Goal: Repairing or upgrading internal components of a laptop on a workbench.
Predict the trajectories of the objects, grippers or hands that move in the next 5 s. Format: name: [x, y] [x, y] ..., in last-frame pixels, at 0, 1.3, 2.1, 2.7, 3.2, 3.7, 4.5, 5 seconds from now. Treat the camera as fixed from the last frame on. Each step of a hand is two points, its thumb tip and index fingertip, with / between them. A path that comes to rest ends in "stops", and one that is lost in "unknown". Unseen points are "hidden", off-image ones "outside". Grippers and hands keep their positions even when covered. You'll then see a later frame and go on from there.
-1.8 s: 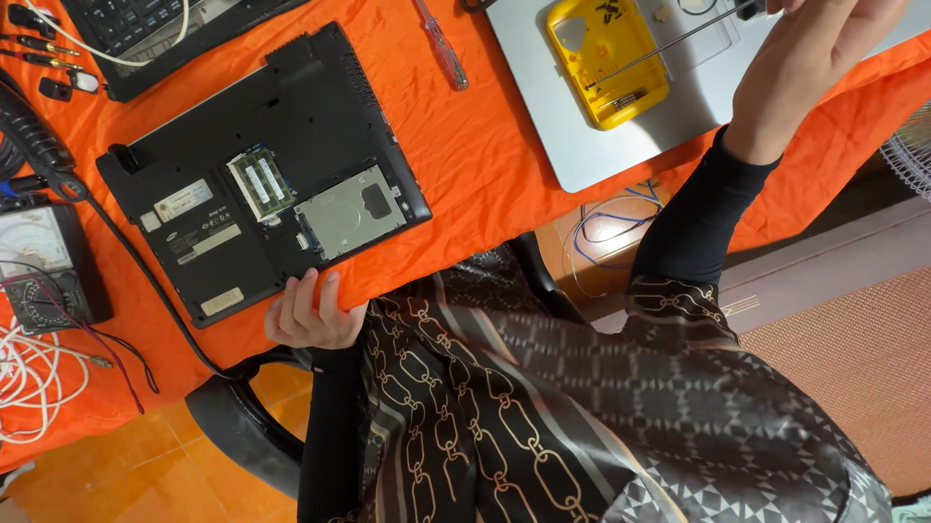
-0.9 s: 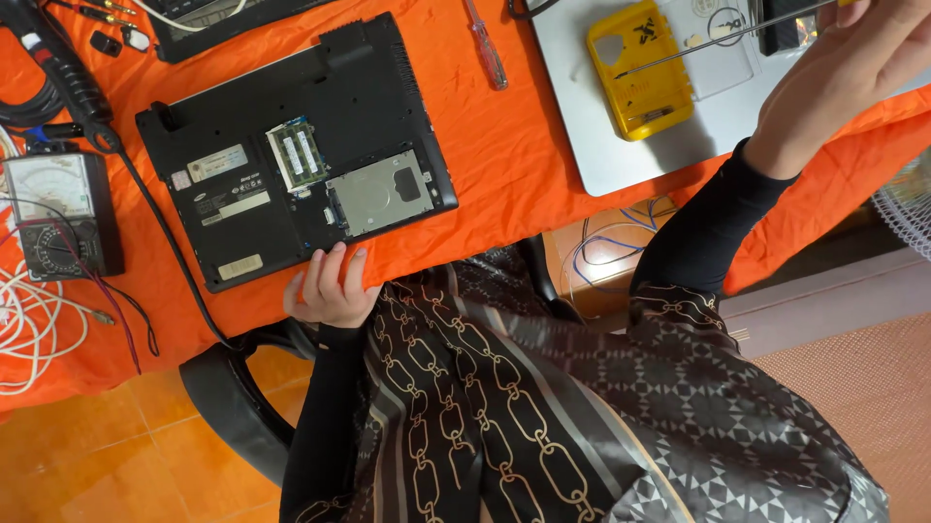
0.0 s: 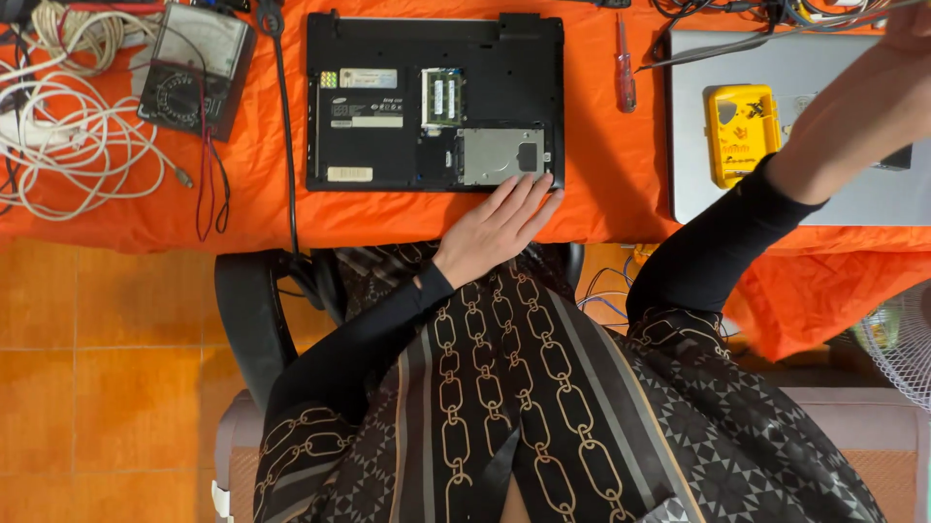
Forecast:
yellow and red handled screwdriver: [815, 28] [540, 81] [540, 79] [536, 76] [540, 78] [473, 103] [472, 117] [476, 105]
left hand: [524, 217]/[555, 185] [534, 209]/[546, 190] [533, 203]/[544, 184] stops
right hand: outside/[912, 54] [606, 35]/[598, 40] [588, 38]/[587, 43] [573, 36]/[570, 45] [573, 38]/[566, 38] [463, 107]/[455, 72] [455, 124]/[453, 97] [463, 120]/[460, 91]

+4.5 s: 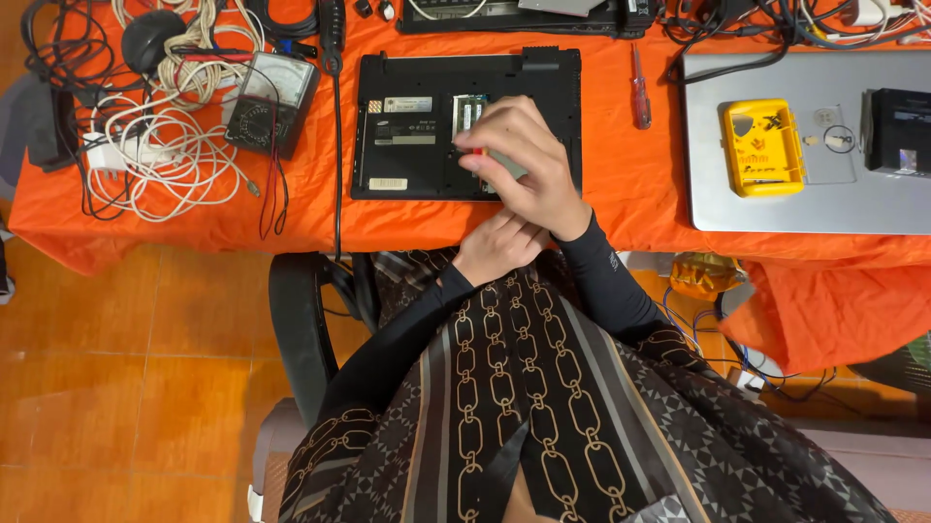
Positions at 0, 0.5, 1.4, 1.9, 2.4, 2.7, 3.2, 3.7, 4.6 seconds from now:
yellow and red handled screwdriver: [479, 153] [483, 142] [496, 150] [492, 145] [492, 145] [495, 142] [487, 152] [490, 145] [487, 137]
right hand: [465, 158]/[462, 136] [472, 155]/[468, 130] [485, 154]/[484, 133] [486, 149]/[480, 127] [488, 146]/[481, 126] [485, 152]/[480, 130] [481, 153]/[475, 135] [492, 148]/[481, 131] [477, 145]/[468, 127]

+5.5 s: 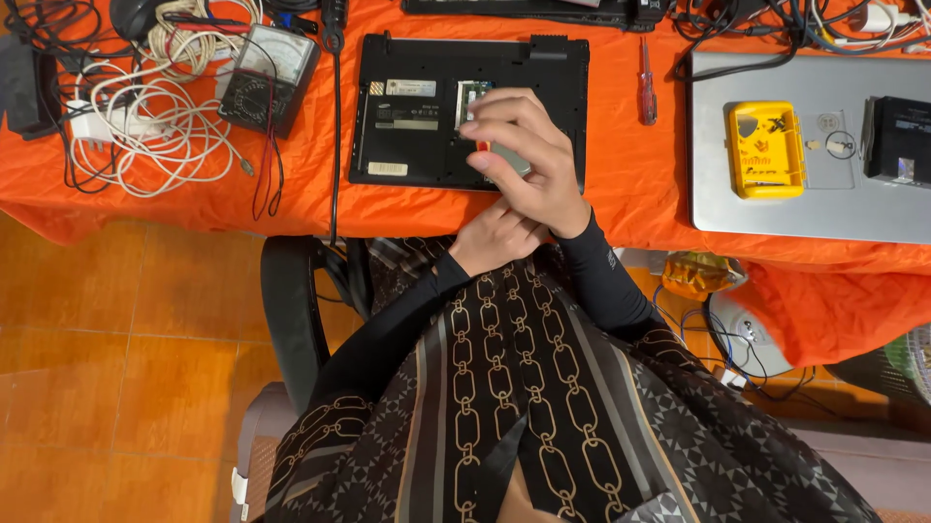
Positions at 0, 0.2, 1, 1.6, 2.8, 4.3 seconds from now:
yellow and red handled screwdriver: [482, 147] [483, 145] [481, 148] [486, 147] [481, 128] [560, 79]
right hand: [470, 154]/[465, 128] [477, 152]/[472, 129] [477, 151]/[465, 133] [468, 151]/[468, 132] [475, 131]/[467, 109] [556, 82]/[571, 45]

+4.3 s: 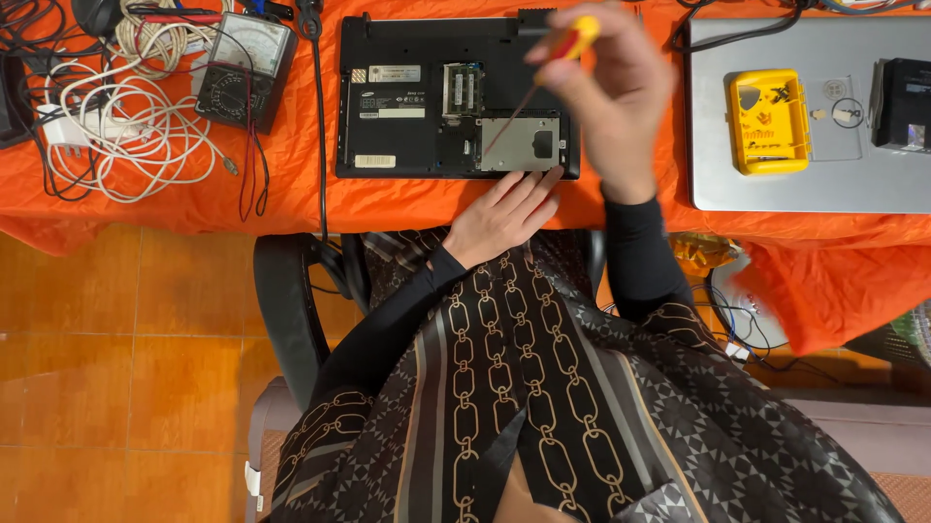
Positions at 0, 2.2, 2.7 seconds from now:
yellow and red handled screwdriver: [553, 62] hidden [663, 80]
left hand: [535, 210]/[552, 189] [538, 188]/[540, 181] [534, 196]/[543, 182]

